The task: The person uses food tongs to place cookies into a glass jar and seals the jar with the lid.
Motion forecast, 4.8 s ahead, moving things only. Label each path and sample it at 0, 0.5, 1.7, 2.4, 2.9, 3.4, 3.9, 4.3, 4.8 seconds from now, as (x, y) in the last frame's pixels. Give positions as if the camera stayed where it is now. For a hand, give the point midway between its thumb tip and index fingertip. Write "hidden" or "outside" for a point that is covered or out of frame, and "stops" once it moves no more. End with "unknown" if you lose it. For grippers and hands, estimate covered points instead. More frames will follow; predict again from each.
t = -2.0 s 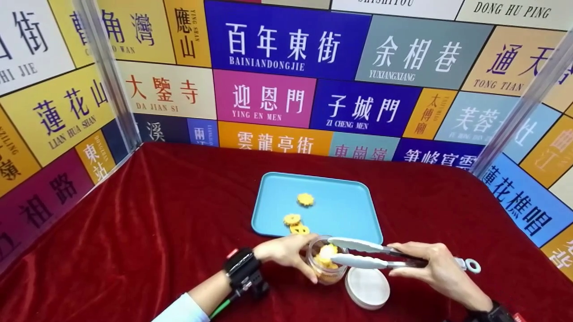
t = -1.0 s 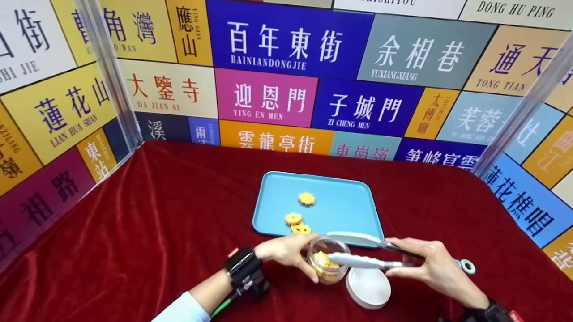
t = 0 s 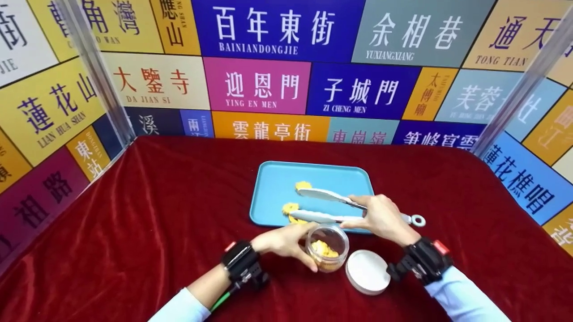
light blue and steel food tongs: (355, 211) (344, 214) (359, 209) (383, 208) (396, 212) (409, 216) (415, 231) (416, 235) (410, 238)
round yellow cookie: (290, 208) (290, 208) (296, 200) (316, 195) (330, 193) (338, 194) (335, 218) (332, 232) (331, 249)
right hand: (349, 209) (340, 210) (352, 206) (375, 204) (391, 208) (405, 213) (410, 230) (409, 235) (401, 239)

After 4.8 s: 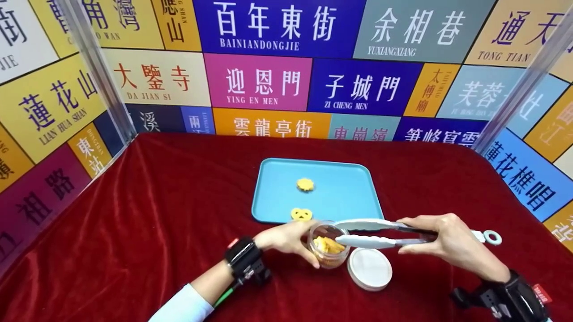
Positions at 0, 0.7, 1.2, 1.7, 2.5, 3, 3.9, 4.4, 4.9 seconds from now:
light blue and steel food tongs: (412, 234) (399, 212) (369, 204) (355, 204) (348, 208) (357, 208) (387, 203) (404, 206) (409, 211)
right hand: (403, 235) (393, 212) (366, 202) (350, 203) (341, 206) (351, 204) (380, 199) (399, 203) (401, 208)

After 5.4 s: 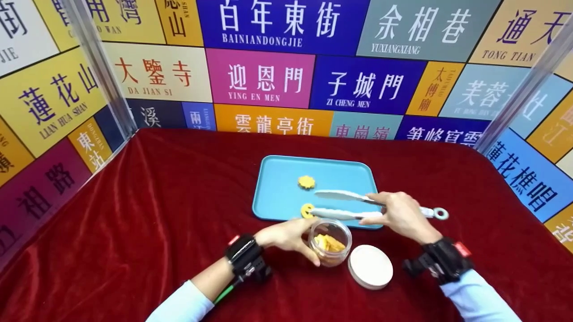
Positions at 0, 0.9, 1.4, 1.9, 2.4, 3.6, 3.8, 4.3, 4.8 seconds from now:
light blue and steel food tongs: (372, 207) (369, 205) (366, 211) (373, 208) (381, 210) (398, 209) (403, 213) (409, 227) (400, 232)
pretzel-shaped yellow cookie: (308, 211) (316, 212) (322, 211) (327, 210) (330, 204) (339, 195) (342, 200) (344, 218) (334, 229)
right hand: (368, 206) (364, 203) (361, 208) (368, 203) (377, 207) (393, 207) (399, 213) (406, 227) (393, 233)

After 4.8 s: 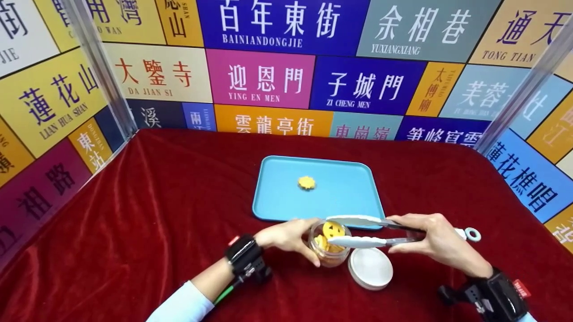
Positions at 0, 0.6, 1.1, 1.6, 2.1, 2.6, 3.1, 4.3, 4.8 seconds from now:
light blue and steel food tongs: (400, 233) (398, 228) (376, 199) (359, 193) (348, 191) (353, 191) (359, 194) (400, 214) (404, 229)
flower-shaped yellow cookie: (306, 182) (306, 182) (306, 182) (306, 182) (306, 182) (306, 181) (311, 184) (336, 197) (335, 220)
right hand: (393, 233) (392, 225) (372, 198) (353, 191) (343, 192) (346, 190) (354, 191) (395, 214) (398, 229)

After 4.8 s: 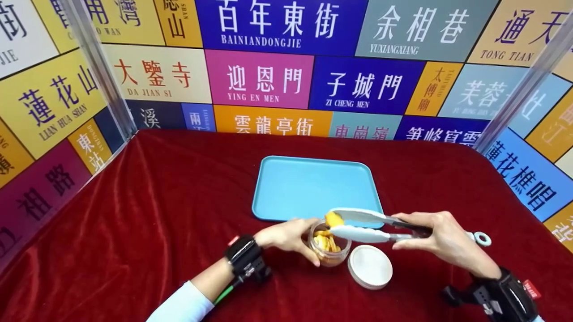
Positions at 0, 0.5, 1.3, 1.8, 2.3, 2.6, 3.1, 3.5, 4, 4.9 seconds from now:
light blue and steel food tongs: (403, 228) (403, 233) (404, 227) (436, 215) (444, 228) (444, 234) (443, 237) (448, 242) stops
round white jar lid: (370, 267) (370, 267) (370, 267) (370, 267) (370, 267) (370, 267) (370, 267) (370, 267) (369, 266) (348, 227)
flower-shaped yellow cookie: (334, 219) (333, 230) (326, 233) stops
right hand: (397, 229) (395, 234) (398, 226) (429, 211) (440, 232) (439, 237) (437, 240) (405, 224) (366, 262) (346, 221)

